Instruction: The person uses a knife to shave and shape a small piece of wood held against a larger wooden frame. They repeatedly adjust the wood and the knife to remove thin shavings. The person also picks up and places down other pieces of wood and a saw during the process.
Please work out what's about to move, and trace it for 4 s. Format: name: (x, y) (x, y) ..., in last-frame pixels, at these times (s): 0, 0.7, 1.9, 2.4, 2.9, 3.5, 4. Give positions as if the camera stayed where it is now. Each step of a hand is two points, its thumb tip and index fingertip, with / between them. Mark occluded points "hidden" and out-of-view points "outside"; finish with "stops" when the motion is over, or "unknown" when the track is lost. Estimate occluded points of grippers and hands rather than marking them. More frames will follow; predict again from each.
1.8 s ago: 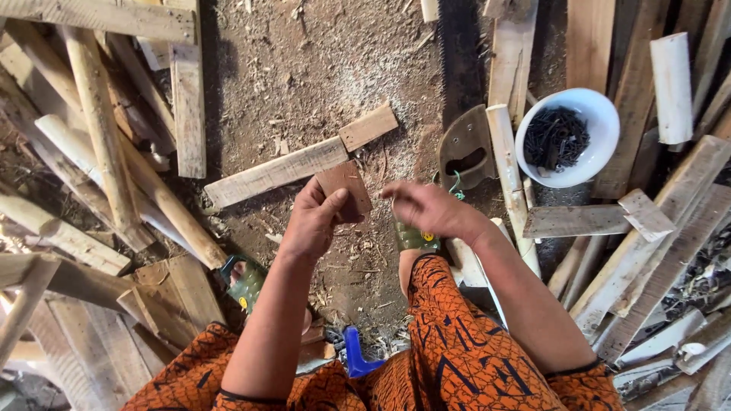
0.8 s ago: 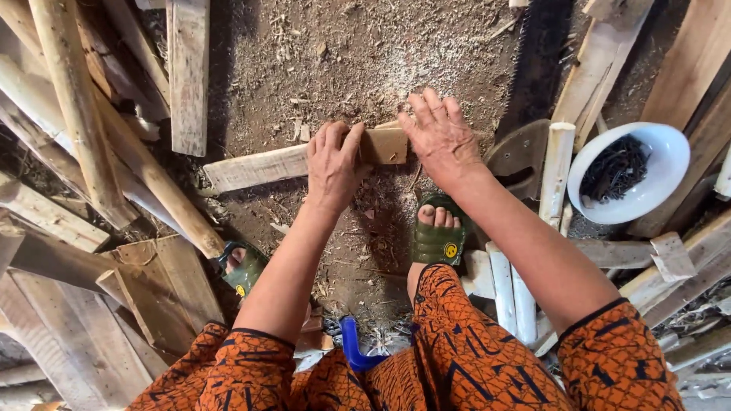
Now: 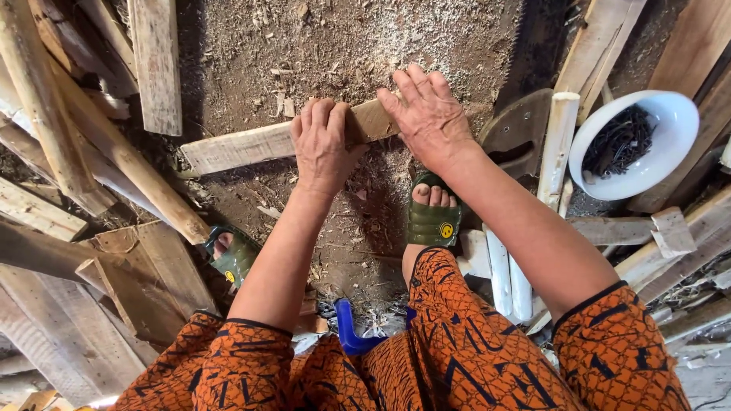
small brown wood block: (368, 121) (374, 126) hidden hidden outside outside outside
curved black sickle knife: hidden hidden hidden hidden (563, 400) outside hidden
left hand: (361, 142)/(343, 109) (371, 161)/(353, 109) unknown
right hand: (420, 118)/(378, 92) (392, 147)/(398, 100) (512, 326)/(515, 320) (521, 312)/(550, 304) outside outside unknown

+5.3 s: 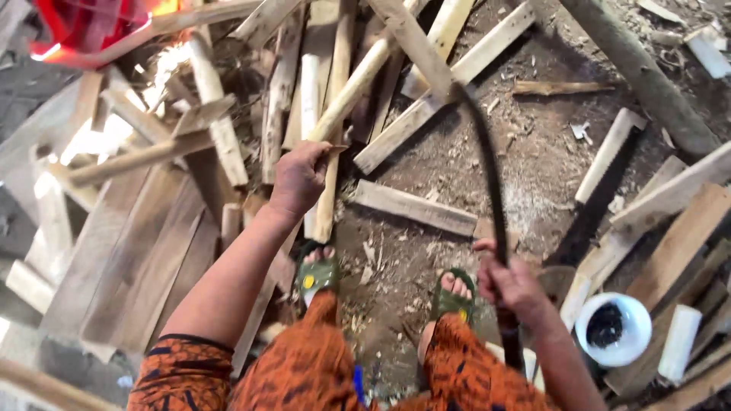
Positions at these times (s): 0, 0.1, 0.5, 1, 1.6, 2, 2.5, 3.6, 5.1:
small brown wood block: (331, 150) (342, 144) (357, 145) (372, 147) (383, 149) (371, 145) (372, 147) (377, 134) (376, 138)
curved black sickle knife: (493, 194) (476, 174) (418, 179) (404, 179) (440, 170) (410, 172) (403, 173) (408, 164) (404, 168)
left hand: (330, 154)/(334, 148) (342, 148)/(347, 144) (375, 156)/(378, 156) (371, 156)/(371, 156) (369, 149)/(369, 145) (366, 156)/(366, 145) (374, 149)/(374, 148) (372, 138)/(376, 140) (366, 141)/(371, 144)
right hand: (491, 258)/(472, 250) (476, 235)/(460, 237) (440, 229)/(436, 230) (432, 229)/(429, 223) (447, 224)/(441, 224) (432, 227)/(430, 224) (431, 225)/(428, 221) (431, 217)/(427, 209) (433, 221)/(429, 214)

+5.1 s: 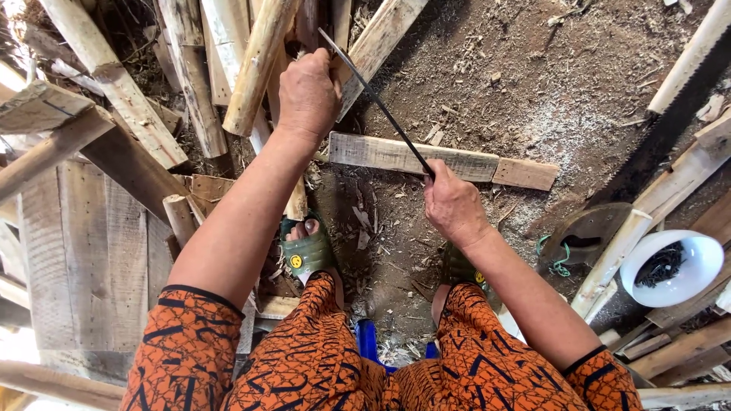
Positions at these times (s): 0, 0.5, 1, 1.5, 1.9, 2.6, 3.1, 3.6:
small brown wood block: (335, 65) (337, 75) (340, 86) (344, 100) (344, 282) outside outside outside
curved black sickle knife: (383, 107) (380, 110) (389, 114) (420, 105) outside outside outside outside
left hand: (321, 74)/(328, 77) (316, 69)/(330, 73) (334, 70)/(337, 68) (332, 98)/(336, 92) (327, 310)/(351, 252) outside outside outside
right hand: (430, 177)/(424, 169) (432, 169)/(428, 172) (434, 184)/(430, 177) (446, 205)/(435, 206) outside outside outside outside

